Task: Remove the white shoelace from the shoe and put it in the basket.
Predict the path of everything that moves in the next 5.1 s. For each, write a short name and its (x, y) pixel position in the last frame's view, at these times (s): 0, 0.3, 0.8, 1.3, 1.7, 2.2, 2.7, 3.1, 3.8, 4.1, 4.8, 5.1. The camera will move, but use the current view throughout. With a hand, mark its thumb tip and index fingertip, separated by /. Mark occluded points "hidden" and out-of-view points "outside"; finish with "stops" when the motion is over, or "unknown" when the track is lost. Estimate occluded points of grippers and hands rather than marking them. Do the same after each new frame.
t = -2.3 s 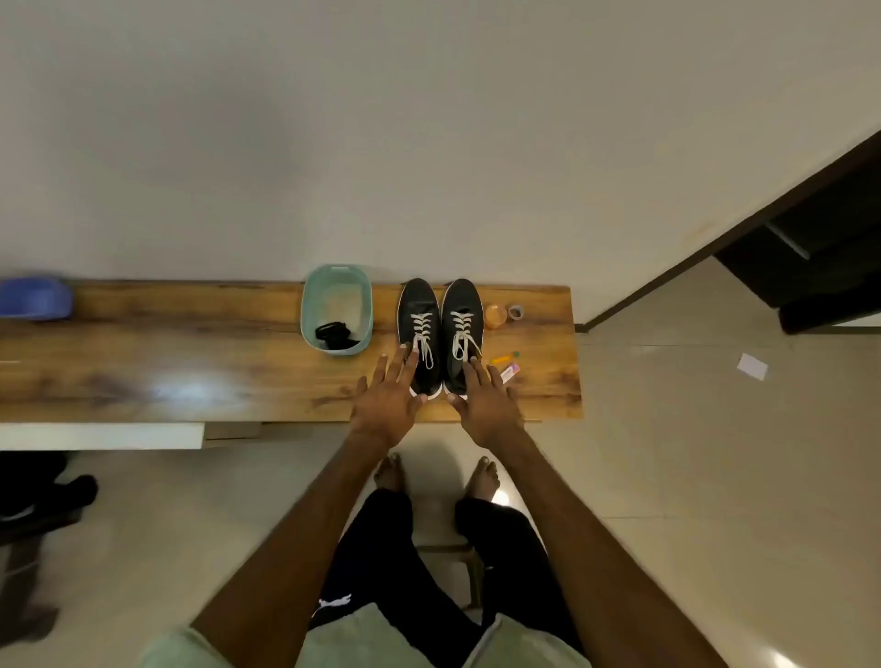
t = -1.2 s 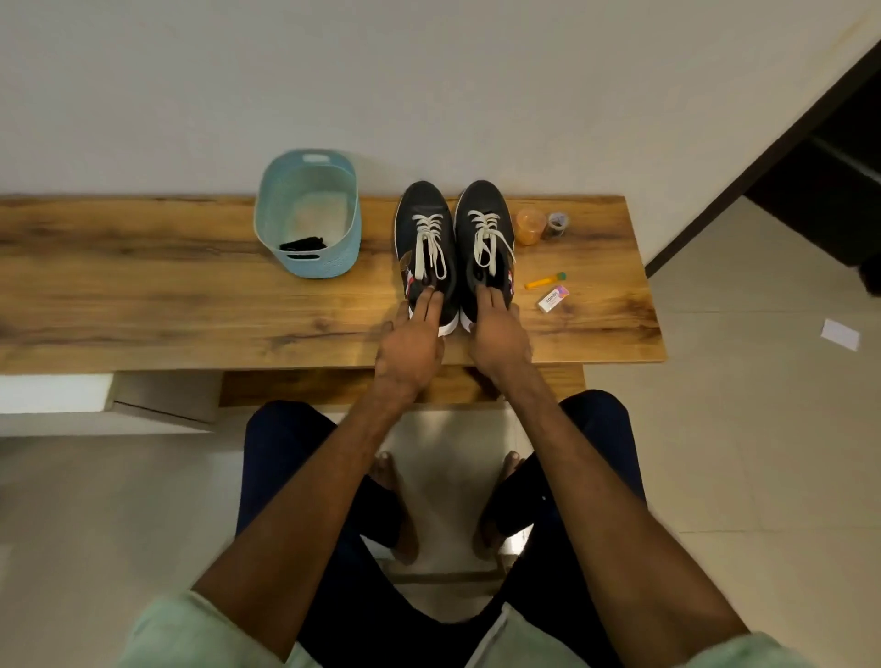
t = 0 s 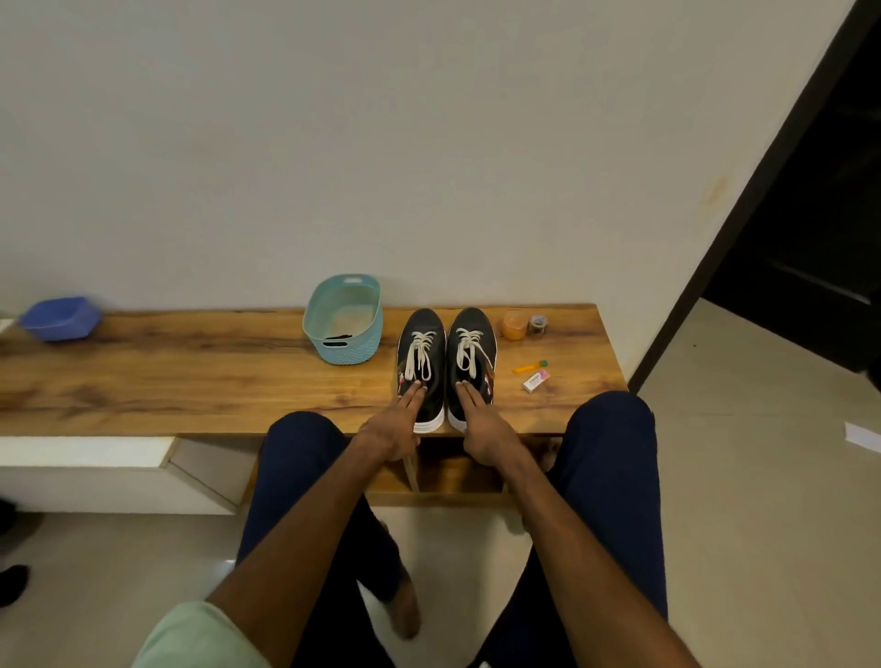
white shoelace: (469, 350) (468, 353) (467, 350) (473, 337) (474, 340) (478, 333) (472, 342) (475, 330) (469, 346) stops
left hand: (419, 440)/(423, 384) (428, 408)/(423, 389) (468, 367)/(463, 333) (467, 361)/(466, 339) (470, 357)/(469, 346) (470, 355)/(465, 349) (465, 358)/(464, 356) (462, 321)/(468, 334) (438, 331)/(420, 308) (468, 364)/(470, 342) (465, 352)/(470, 343) (465, 327)/(462, 332)
right hand: (473, 440)/(461, 381) (459, 419)/(456, 392) (473, 351)/(483, 355) (497, 288)/(492, 293) (472, 356)/(475, 344) (491, 300)/(497, 299) (469, 358)/(475, 356) (497, 291)/(492, 310) (484, 339)/(502, 332) (470, 375)/(489, 341) (476, 371)/(490, 368) (475, 371)/(491, 367)

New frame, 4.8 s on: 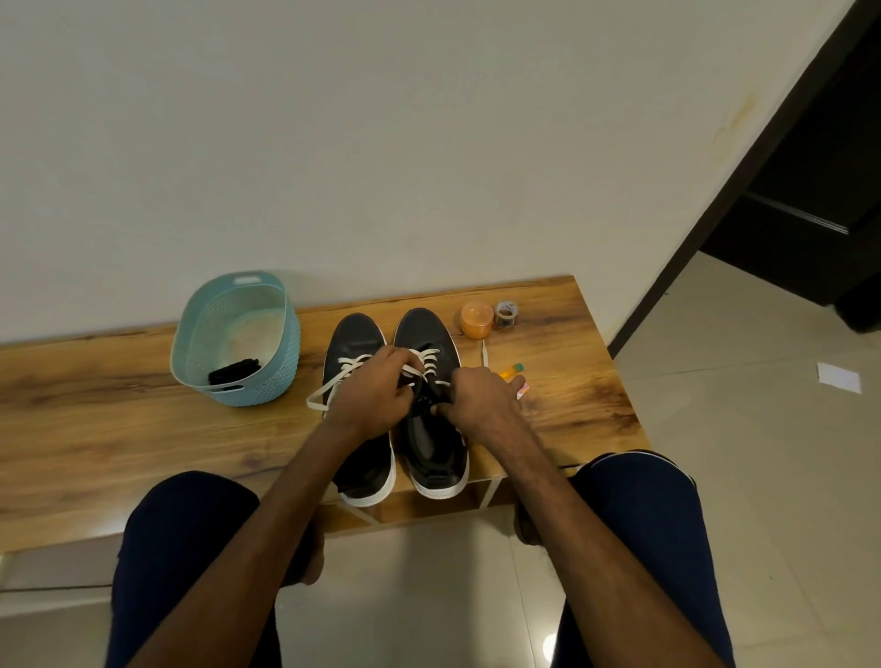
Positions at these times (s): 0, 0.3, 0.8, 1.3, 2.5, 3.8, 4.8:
white shoelace: (425, 365) (422, 364) (418, 365) (422, 364) (410, 365) (407, 368) (423, 363)
left hand: (414, 383)/(419, 368) (408, 349)/(405, 355) (391, 336)/(390, 354) (419, 370)/(415, 321) (410, 389)/(402, 358) (414, 397)/(408, 359) (417, 393)/(409, 363)
right hand: (431, 404)/(450, 395) (430, 406)/(452, 396) (432, 403)/(453, 394) (431, 404)/(453, 390) (428, 386)/(422, 362) (416, 379)/(418, 364) (447, 337)/(457, 335)

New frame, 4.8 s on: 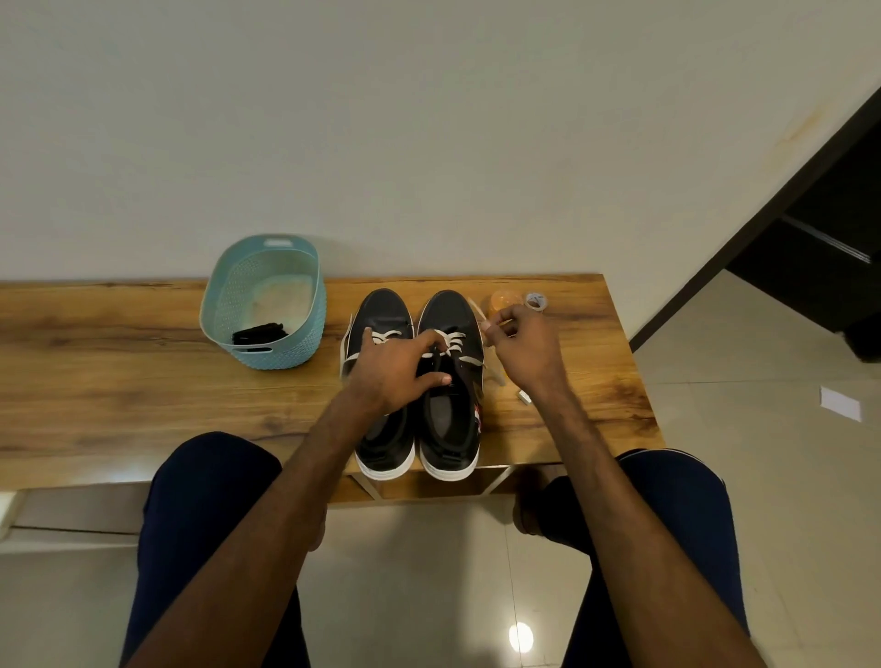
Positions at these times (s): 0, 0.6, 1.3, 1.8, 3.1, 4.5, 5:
left hand: (447, 373)/(440, 343) (426, 332)/(425, 328) (390, 288)/(390, 294) (414, 302)/(412, 306) (445, 381)/(446, 343) (445, 371)/(446, 344) (440, 340)/(441, 323)
right hand: (484, 321)/(492, 320) (457, 386)/(471, 368) (455, 382)/(468, 366) (457, 383)/(472, 367) (463, 338)/(476, 360) (451, 360)/(451, 352) (496, 315)/(496, 317)

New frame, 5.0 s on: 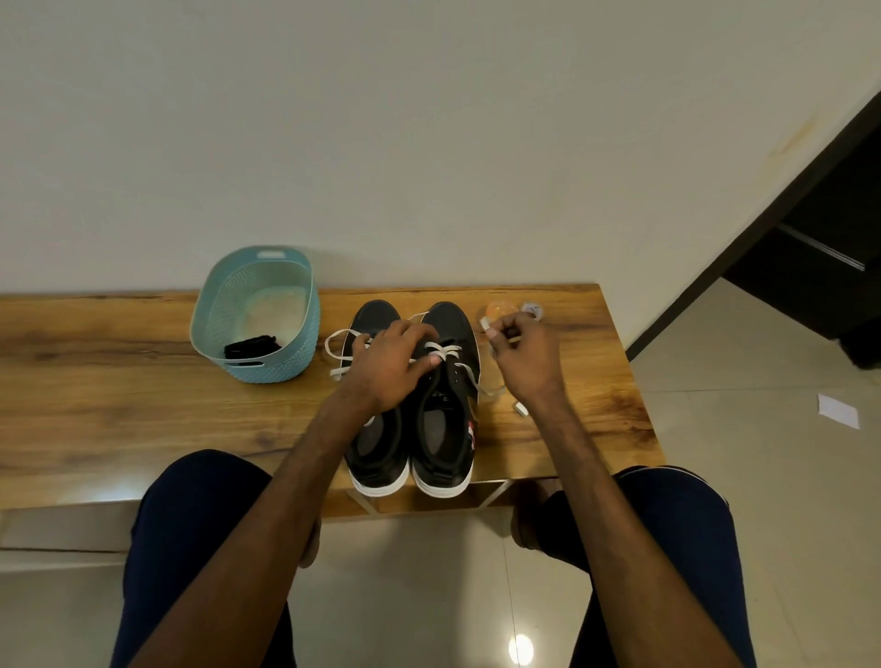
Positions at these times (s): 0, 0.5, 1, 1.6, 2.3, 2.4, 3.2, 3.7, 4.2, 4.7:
white shoelace: (453, 355) (451, 349) (452, 351) (450, 351) (441, 348) (438, 348) (443, 356) (445, 351) (394, 343) (418, 352)
left hand: (435, 354)/(437, 335) (434, 360)/(439, 346) (441, 345)/(437, 340) (452, 348)/(433, 350) (415, 287)/(415, 328) (422, 304)/(396, 335) (428, 358)/(429, 338) (432, 341)/(432, 350) (319, 298)/(329, 297) (423, 378)/(423, 326)
right hand: (491, 328)/(492, 330) (439, 393)/(461, 371) (438, 394)/(465, 372) (436, 396)/(465, 376) (436, 395)/(464, 376) (436, 395)/(465, 376) (434, 395)/(463, 375) (442, 393)/(468, 376) (446, 391)/(463, 358) (432, 368)/(434, 358)

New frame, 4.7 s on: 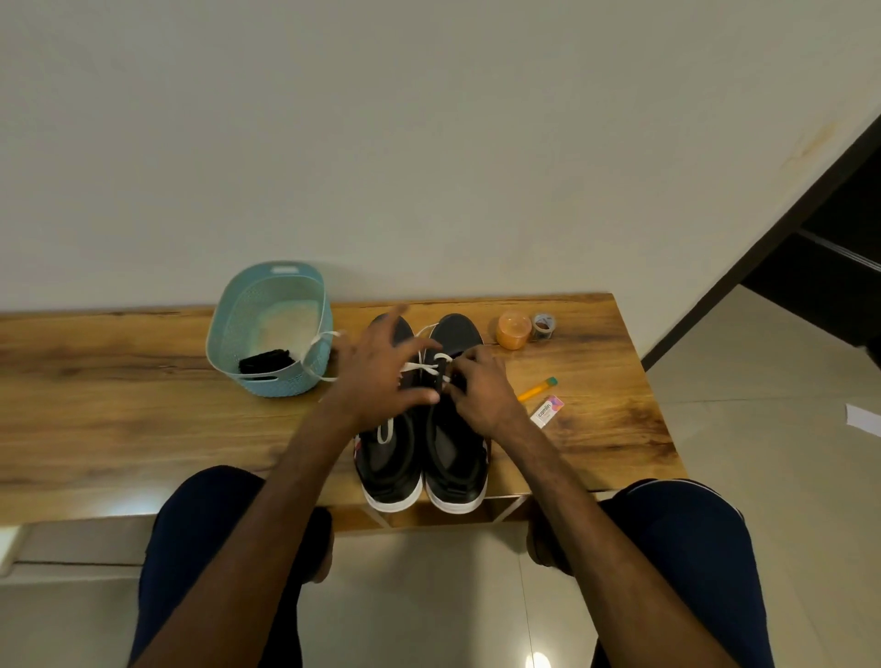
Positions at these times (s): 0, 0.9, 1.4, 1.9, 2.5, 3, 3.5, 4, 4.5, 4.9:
white shoelace: (429, 365) (461, 367) (456, 369) (457, 366) (467, 389) (471, 368) (469, 367) stops
left hand: (435, 392)/(434, 340) (456, 411)/(457, 367) (455, 413)/(454, 364) (454, 409)/(452, 360) (452, 408)/(454, 363) (436, 354)/(444, 324) (443, 371)/(454, 352) (446, 368)/(453, 364) (454, 357)/(447, 357) (461, 352)/(440, 360)
right hand: (444, 382)/(446, 371) (486, 350)/(479, 363) (462, 375)/(466, 375) (455, 369)/(465, 374) (498, 407)/(488, 420) (503, 346)/(490, 357) (508, 349)/(512, 329) (452, 388)/(466, 366) (455, 394)/(482, 385) (457, 390)/(481, 392)

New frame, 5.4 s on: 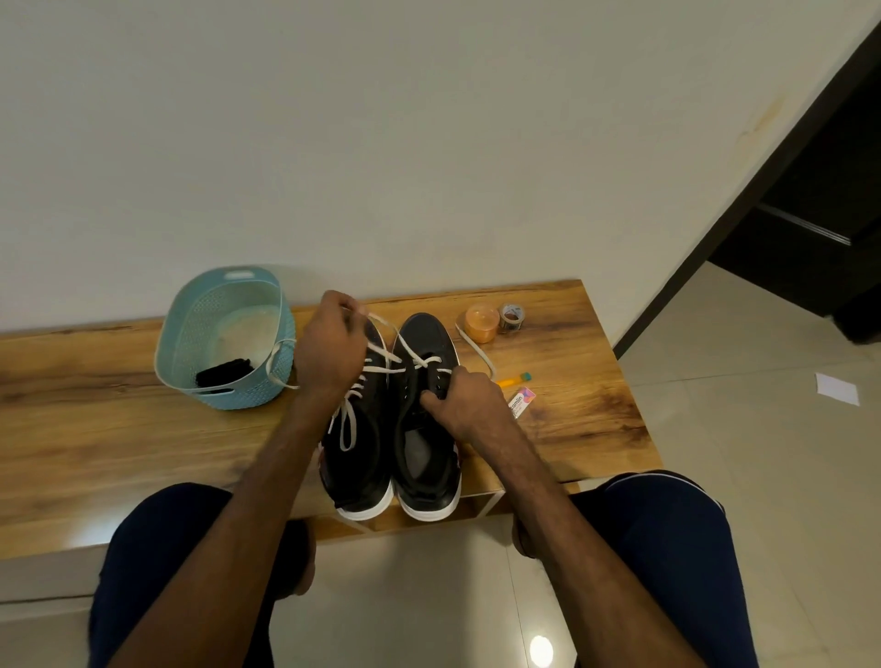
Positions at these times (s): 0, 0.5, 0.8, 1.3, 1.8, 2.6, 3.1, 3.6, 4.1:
white shoelace: (412, 355) (425, 361) (412, 352) (425, 357) (419, 356) (426, 355) (421, 354) (403, 359) (386, 351)
left hand: (361, 302)/(355, 305) (415, 359)/(417, 353) (365, 322)/(371, 317) (418, 362)/(403, 360) (398, 354)/(383, 347) (428, 351)/(421, 339) (386, 342)/(370, 335) (402, 402)/(390, 343) (428, 409)/(400, 371)
right hand: (421, 387)/(450, 385) (422, 390)/(450, 386) (425, 386)/(450, 385) (431, 387)/(465, 366) (431, 389)/(462, 367) (430, 388)/(468, 366) (431, 387)/(465, 373) (429, 359)/(422, 348) (427, 347)/(444, 362)

